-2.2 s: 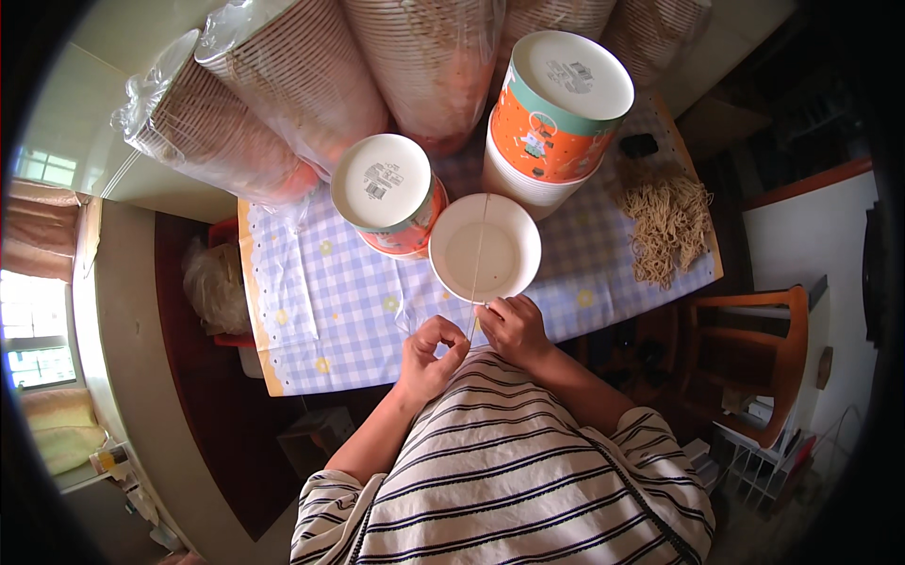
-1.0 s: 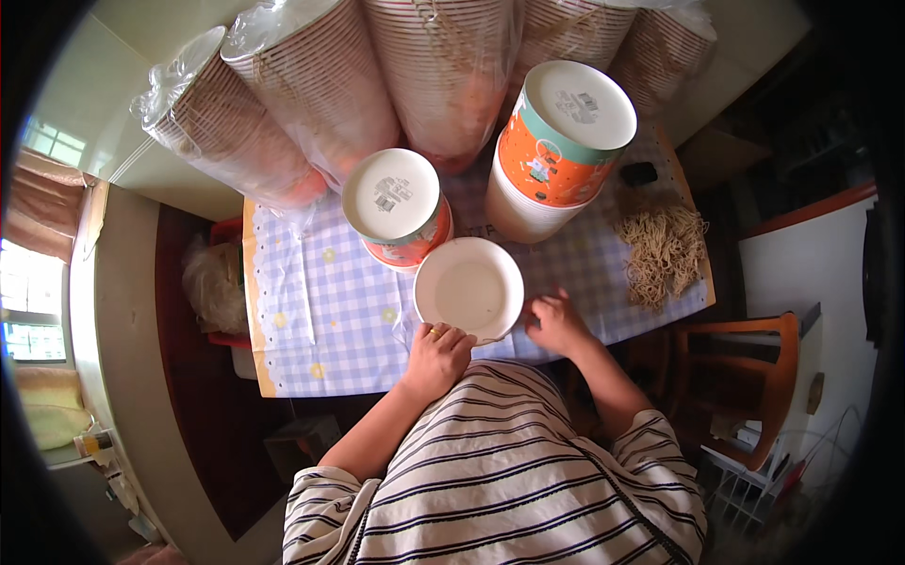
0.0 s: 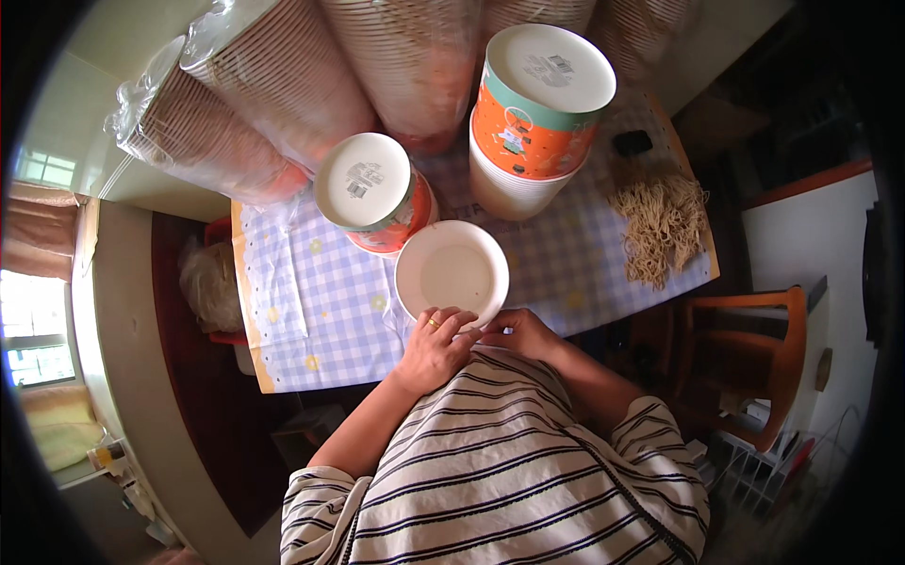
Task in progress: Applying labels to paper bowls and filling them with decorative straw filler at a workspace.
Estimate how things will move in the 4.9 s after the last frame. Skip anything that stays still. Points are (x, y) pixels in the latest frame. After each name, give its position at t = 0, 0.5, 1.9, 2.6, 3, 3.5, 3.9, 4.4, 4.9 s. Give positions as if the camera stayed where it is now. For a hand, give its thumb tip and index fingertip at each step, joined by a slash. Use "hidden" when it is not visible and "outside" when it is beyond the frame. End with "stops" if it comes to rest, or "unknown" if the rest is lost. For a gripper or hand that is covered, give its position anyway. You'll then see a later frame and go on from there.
orange and teal paper bowl: (451, 275) (450, 274) (446, 273) (483, 295) (475, 293) (480, 290) stops
piece of tan twine: (481, 332) (480, 332) (477, 328) (473, 317) (463, 317) (468, 316) stops
left hand: (465, 346)/(479, 329) (474, 345)/(481, 332) (454, 328)/(470, 315) (461, 326)/(460, 304) (451, 315)/(457, 309) (456, 315)/(459, 313) (459, 315)/(461, 315) (462, 325)/(463, 307) (466, 324)/(462, 315)
right hand: (484, 339)/(481, 334) (484, 341)/(484, 338) (487, 329)/(487, 327) (492, 322)/(497, 319) (473, 326)/(477, 319) (482, 319)/(484, 317) stops

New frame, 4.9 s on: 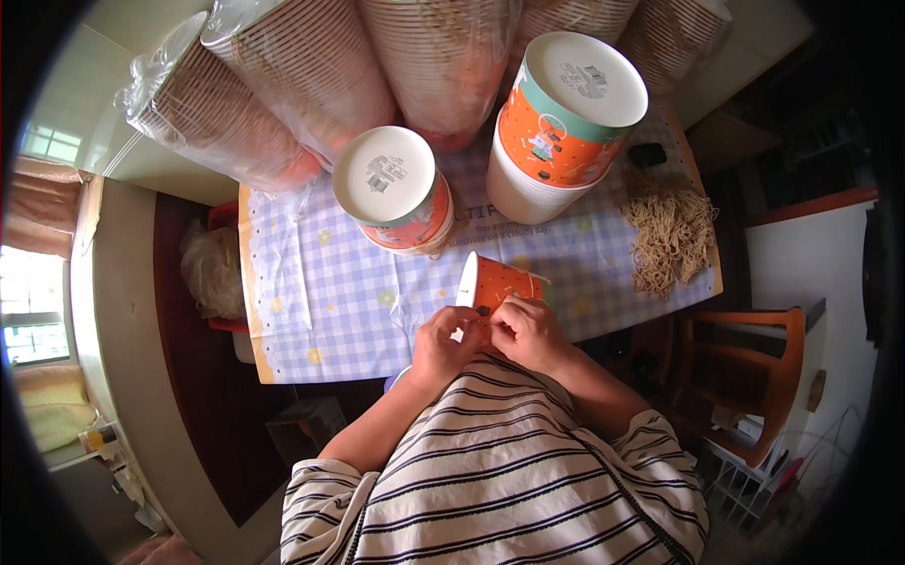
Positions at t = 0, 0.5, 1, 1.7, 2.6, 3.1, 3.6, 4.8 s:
orange and teal paper bowl: (498, 292) (499, 292) (499, 292) (499, 293) (478, 302) (434, 316) (439, 300) (439, 299)
piece of tan twine: (482, 321) (480, 321) (481, 320) (482, 321) hidden hidden (443, 324) (459, 323)
left hand: (477, 326)/(474, 316) (472, 323)/(461, 303) (474, 320)/(464, 304) (475, 324)/(463, 301) (453, 364)/(464, 351) (438, 348)/(440, 323) (433, 337)/(432, 316) (455, 346)/(447, 329)
right hand: (496, 325)/(501, 322) (497, 326)/(503, 325) (498, 326)/(504, 325) (499, 326)/(505, 325) (533, 287)/(533, 277) (477, 324)/(484, 304) (458, 328)/(467, 306) (467, 324)/(479, 318)

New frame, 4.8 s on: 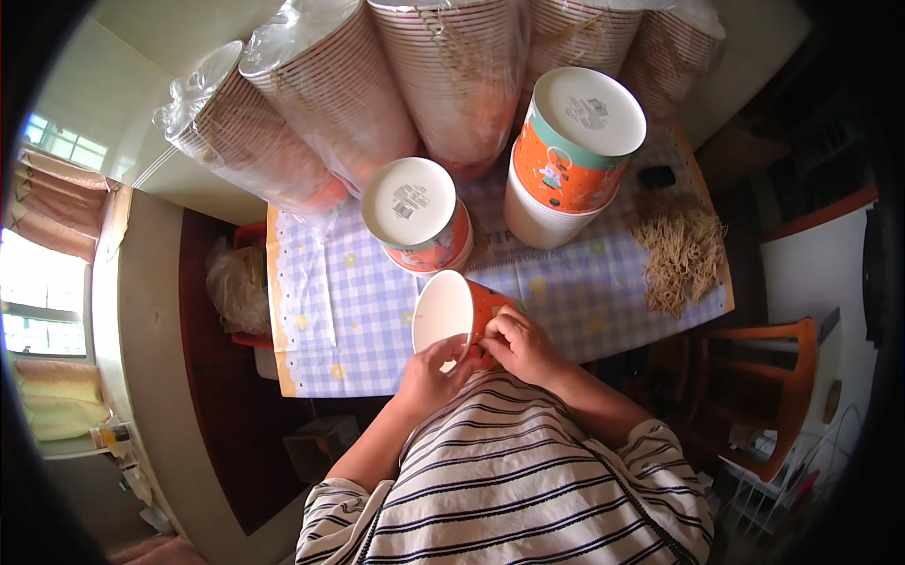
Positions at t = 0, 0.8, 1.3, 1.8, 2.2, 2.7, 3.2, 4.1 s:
orange and teal paper bowl: (458, 318) (511, 269) (449, 199) (402, 204) (407, 215) (410, 214) stops
piece of tan twine: (477, 340) (511, 261) (438, 254) (413, 251) hidden hidden hidden hidden
left hand: (473, 362)/(465, 347) (494, 354)/(497, 339) (453, 322)/(448, 305) (425, 325)/(424, 314) (417, 299)/(407, 283) (424, 281)/(397, 257) (428, 280)/(401, 256) (409, 269)/(374, 240)
right hand: (484, 342)/(495, 336) (530, 337)/(576, 261) (576, 213)/(570, 203) (474, 180)/(474, 182) (466, 185)/(468, 185) (463, 179)/(465, 180) (465, 180)/(465, 179) (503, 211)/(491, 179)

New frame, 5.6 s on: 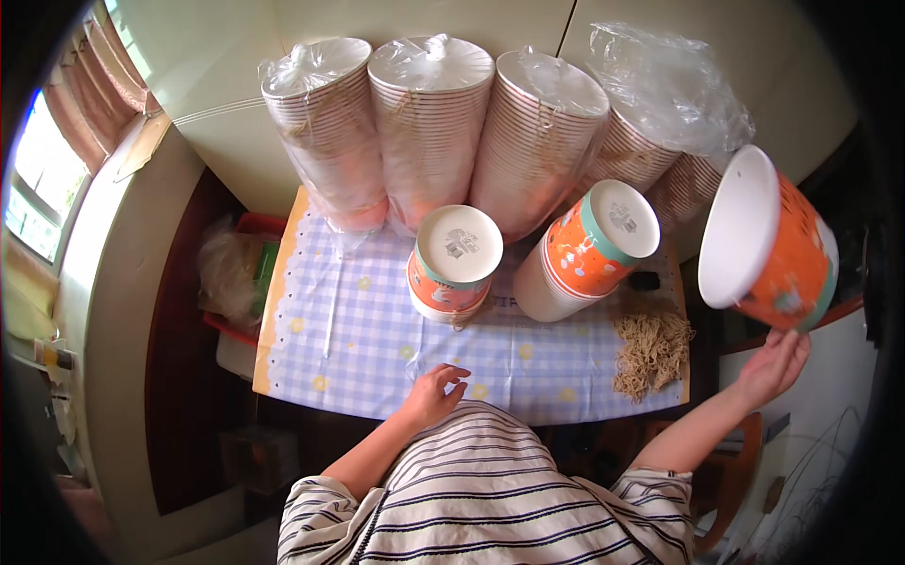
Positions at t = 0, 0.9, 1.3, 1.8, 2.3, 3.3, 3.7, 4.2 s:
orange and teal paper bowl: (768, 243) (520, 365) stops
piece of tan twine: hidden hidden hidden hidden hidden hidden (671, 311) (710, 309)
left hand: (462, 385)/(467, 374) (485, 374)/(476, 353) (423, 409)/(417, 379) outside outside outside outside outside
right hand: (788, 331)/(792, 315) (560, 367)/(556, 361) (538, 410)/(533, 395) (539, 417)/(537, 398) (596, 365)/(601, 361) (613, 335)/(615, 338) (691, 306)/(689, 306) (752, 303)/(748, 299)

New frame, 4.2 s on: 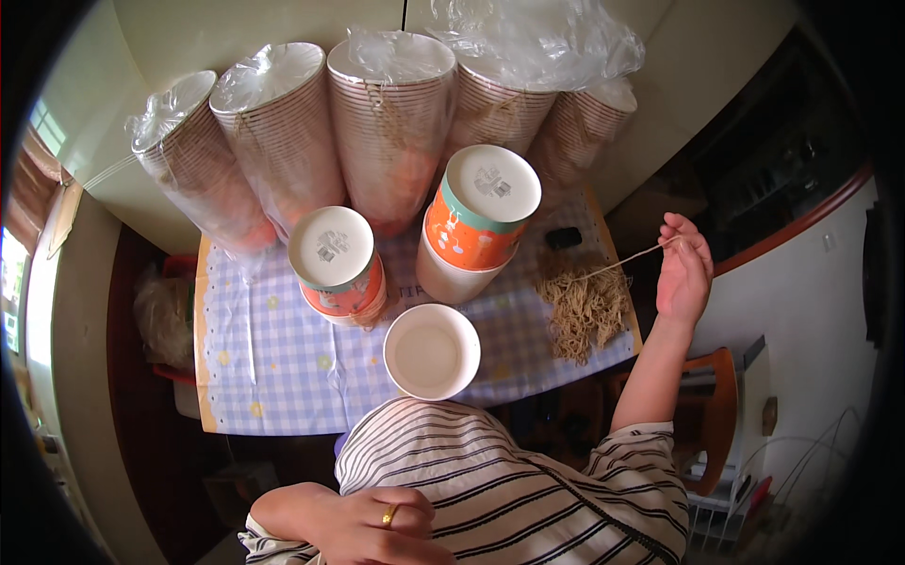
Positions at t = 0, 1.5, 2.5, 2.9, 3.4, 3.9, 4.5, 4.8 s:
piece of tan twine: (629, 258) (439, 385) (434, 408) (432, 408) (424, 407) (397, 359) (386, 358) (385, 360)
left hand: outside (431, 388)/(436, 389) (430, 419)/(431, 410) (426, 417)/(427, 409) (418, 418)/(420, 408) (376, 377)/(375, 367) (374, 369)/(374, 358) (375, 366)/(374, 357)
right hand: (681, 242)/(676, 239) (446, 383)/(447, 381) (442, 412)/(444, 406) (441, 412)/(440, 406) (434, 410)/(433, 403) (404, 359)/(408, 358) (396, 357)/(400, 356) (394, 355)/(398, 355)

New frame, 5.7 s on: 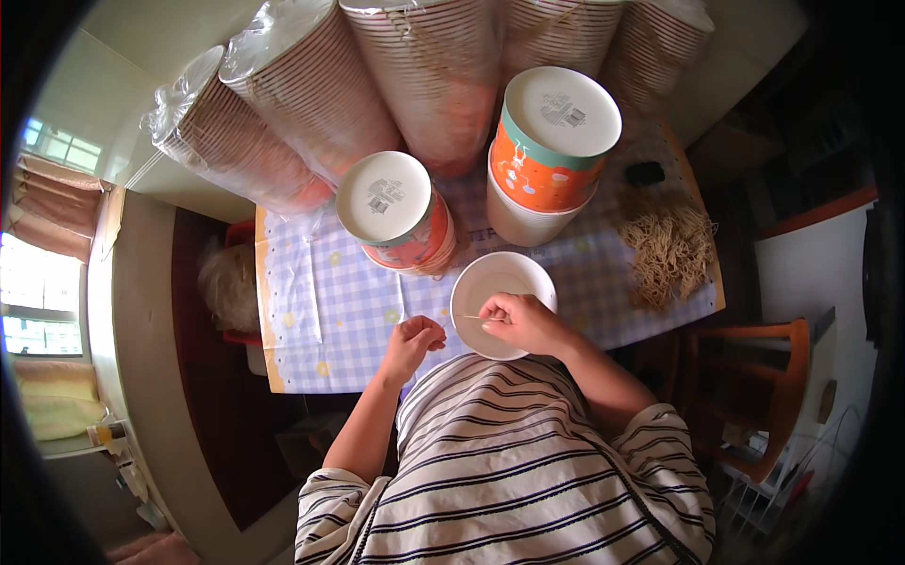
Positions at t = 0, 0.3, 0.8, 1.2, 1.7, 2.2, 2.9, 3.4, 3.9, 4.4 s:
orange and teal paper bowl: (503, 304) (498, 308) (489, 296) (443, 317) stops
piece of tan twine: (474, 318) (457, 353) (474, 353) (470, 336) (468, 329) (469, 339) stops
left hand: (437, 328)/(441, 330) (439, 343)/(442, 345) (447, 338)/(451, 340) (449, 339)/(453, 341) (456, 339)/(460, 341) (455, 338)/(458, 338) (471, 345)/(471, 343) (466, 344)/(467, 339) (462, 342)/(463, 329) (465, 342)/(464, 328)
right hand: (485, 326)/(486, 318) (482, 376)/(476, 375) (485, 362)/(478, 356) (473, 351)/(464, 343) (467, 348)/(455, 341) (474, 347)/(475, 345) (469, 340)/(474, 337) (476, 338)/(480, 334) (473, 345)/(474, 342) (476, 342)/(478, 341)

